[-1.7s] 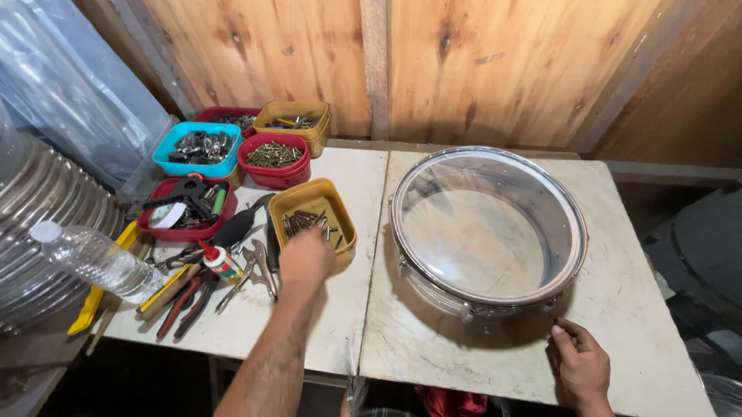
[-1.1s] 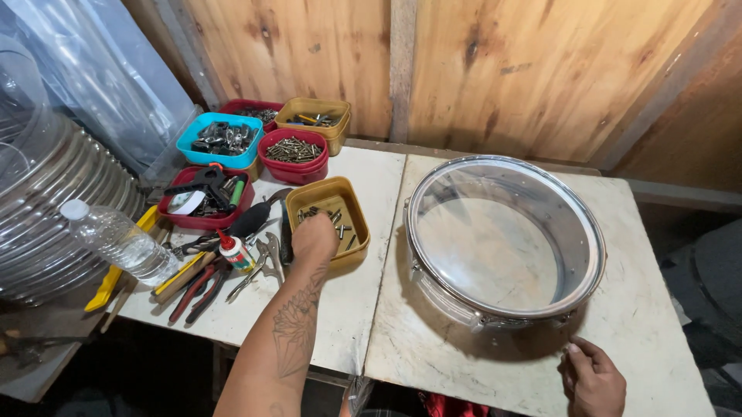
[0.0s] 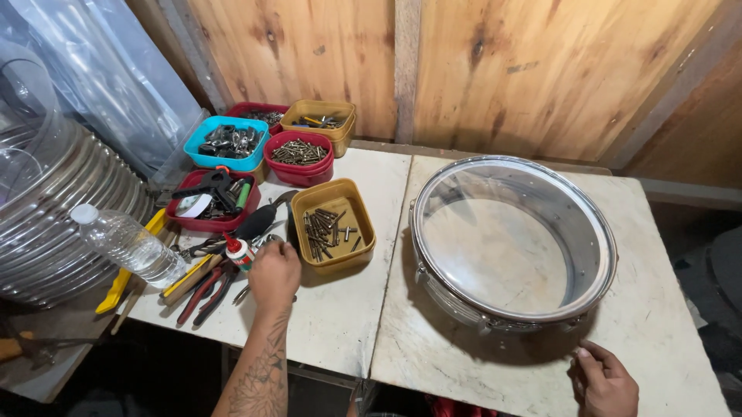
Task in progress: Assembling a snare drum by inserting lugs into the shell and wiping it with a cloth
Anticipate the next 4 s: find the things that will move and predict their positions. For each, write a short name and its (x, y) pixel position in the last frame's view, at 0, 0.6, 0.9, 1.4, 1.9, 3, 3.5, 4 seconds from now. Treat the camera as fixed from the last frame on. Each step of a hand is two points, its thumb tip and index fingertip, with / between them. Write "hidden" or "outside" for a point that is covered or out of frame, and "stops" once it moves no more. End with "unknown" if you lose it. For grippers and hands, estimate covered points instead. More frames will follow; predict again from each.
yellow plastic tub of tension rods: (332, 226) (331, 225) (334, 226) (344, 251) (350, 264) (352, 297) (355, 302) (355, 304)
left hand: (287, 246)/(286, 252) (314, 255)/(296, 246) (328, 261)/(321, 259) (369, 303)/(380, 316) (301, 267)/(300, 254) (385, 361)/(388, 364) (383, 286)/(372, 296) (356, 264)/(352, 274)

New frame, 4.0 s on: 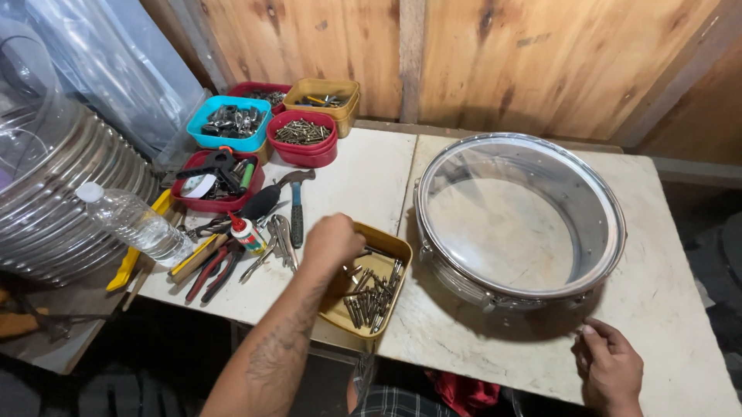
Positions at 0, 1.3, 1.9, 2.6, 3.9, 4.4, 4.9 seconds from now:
metal tension rod: hidden hidden hidden hidden (365, 243) (478, 297) (472, 294)
left hand: (361, 242)/(358, 251) (335, 235)/(331, 239) (317, 240)/(306, 224) (358, 259)/(369, 245) (373, 248)/(365, 241) (500, 298)/(502, 294) (502, 296)/(507, 291)

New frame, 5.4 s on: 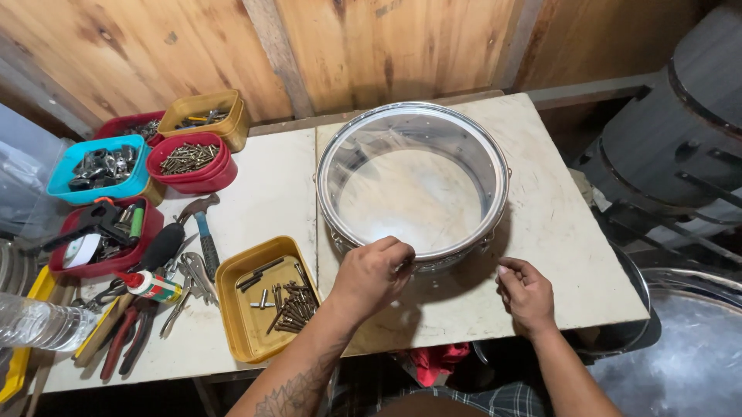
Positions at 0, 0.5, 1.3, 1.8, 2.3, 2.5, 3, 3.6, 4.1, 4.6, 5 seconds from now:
yellow plastic tub of tension rods: (268, 299) (268, 299) (268, 299) (268, 299) (268, 299) (268, 299) (268, 299) (271, 296) (294, 283) stops
clear snare drum with chrome hoop: (413, 188) (413, 188) (413, 188) (413, 188) (417, 190) (422, 192) (437, 188) (433, 187) stops
metal tension rod: (400, 268) (408, 267) (412, 266) (415, 267) (426, 268) (448, 270) (490, 259) hidden hidden hidden hidden
left hand: (411, 264)/(409, 257) (408, 267)/(409, 263) (408, 269)/(417, 264) (344, 261)/(304, 231) (363, 275)/(329, 243) (378, 290)/(341, 250) (327, 269)/(292, 234) (233, 318)/(231, 289) (256, 300)/(258, 277) (259, 269)/(236, 249) (247, 281)/(235, 258)
right hand: (502, 270)/(501, 263) (503, 269)/(502, 262) (502, 271)/(502, 264) (448, 291)/(447, 283) (429, 284)/(435, 278) (455, 286)/(458, 283) (481, 276)/(494, 263) (490, 258)/(483, 248) (484, 257)/(481, 251) (485, 258)/(482, 254) (490, 260)/(486, 250)

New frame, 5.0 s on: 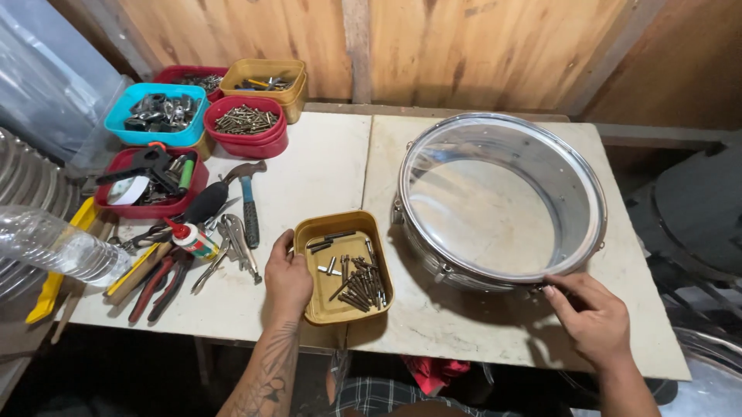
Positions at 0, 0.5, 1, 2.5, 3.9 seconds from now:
left hand: (299, 258)/(287, 232) (297, 265)/(288, 250) (307, 264)/(287, 245) (356, 243)/(362, 235) (348, 236)/(354, 230)
right hand: (548, 289)/(545, 278) (548, 286)/(547, 278) (546, 286)/(546, 279) (551, 292)/(552, 273) (563, 280)/(576, 258)

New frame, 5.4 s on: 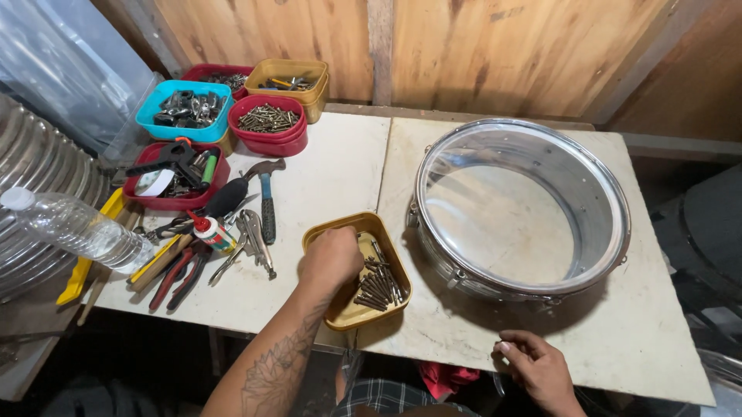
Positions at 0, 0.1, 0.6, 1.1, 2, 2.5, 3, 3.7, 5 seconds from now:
left hand: (343, 256)/(352, 252) (359, 251)/(363, 244) (346, 256)/(376, 244) (342, 261)/(377, 236) (356, 282)/(363, 281) (339, 283)/(356, 287) (344, 268)/(356, 271) (327, 268)/(336, 253) (380, 287)/(357, 259)

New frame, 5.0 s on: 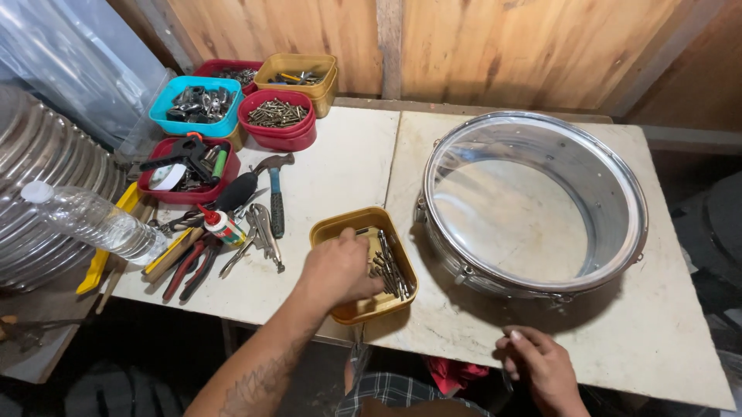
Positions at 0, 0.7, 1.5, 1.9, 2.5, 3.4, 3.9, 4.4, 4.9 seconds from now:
left hand: (386, 282)/(363, 254) (483, 364)/(502, 327) (350, 303)/(346, 285) (366, 288)/(360, 281) (329, 253)/(356, 250) (359, 276)/(381, 263) (367, 273)/(391, 267) (402, 301)/(389, 276) (379, 260)/(380, 247)
right hand: (514, 335)/(504, 333) (488, 313)/(466, 321) (502, 311)/(467, 318) stops

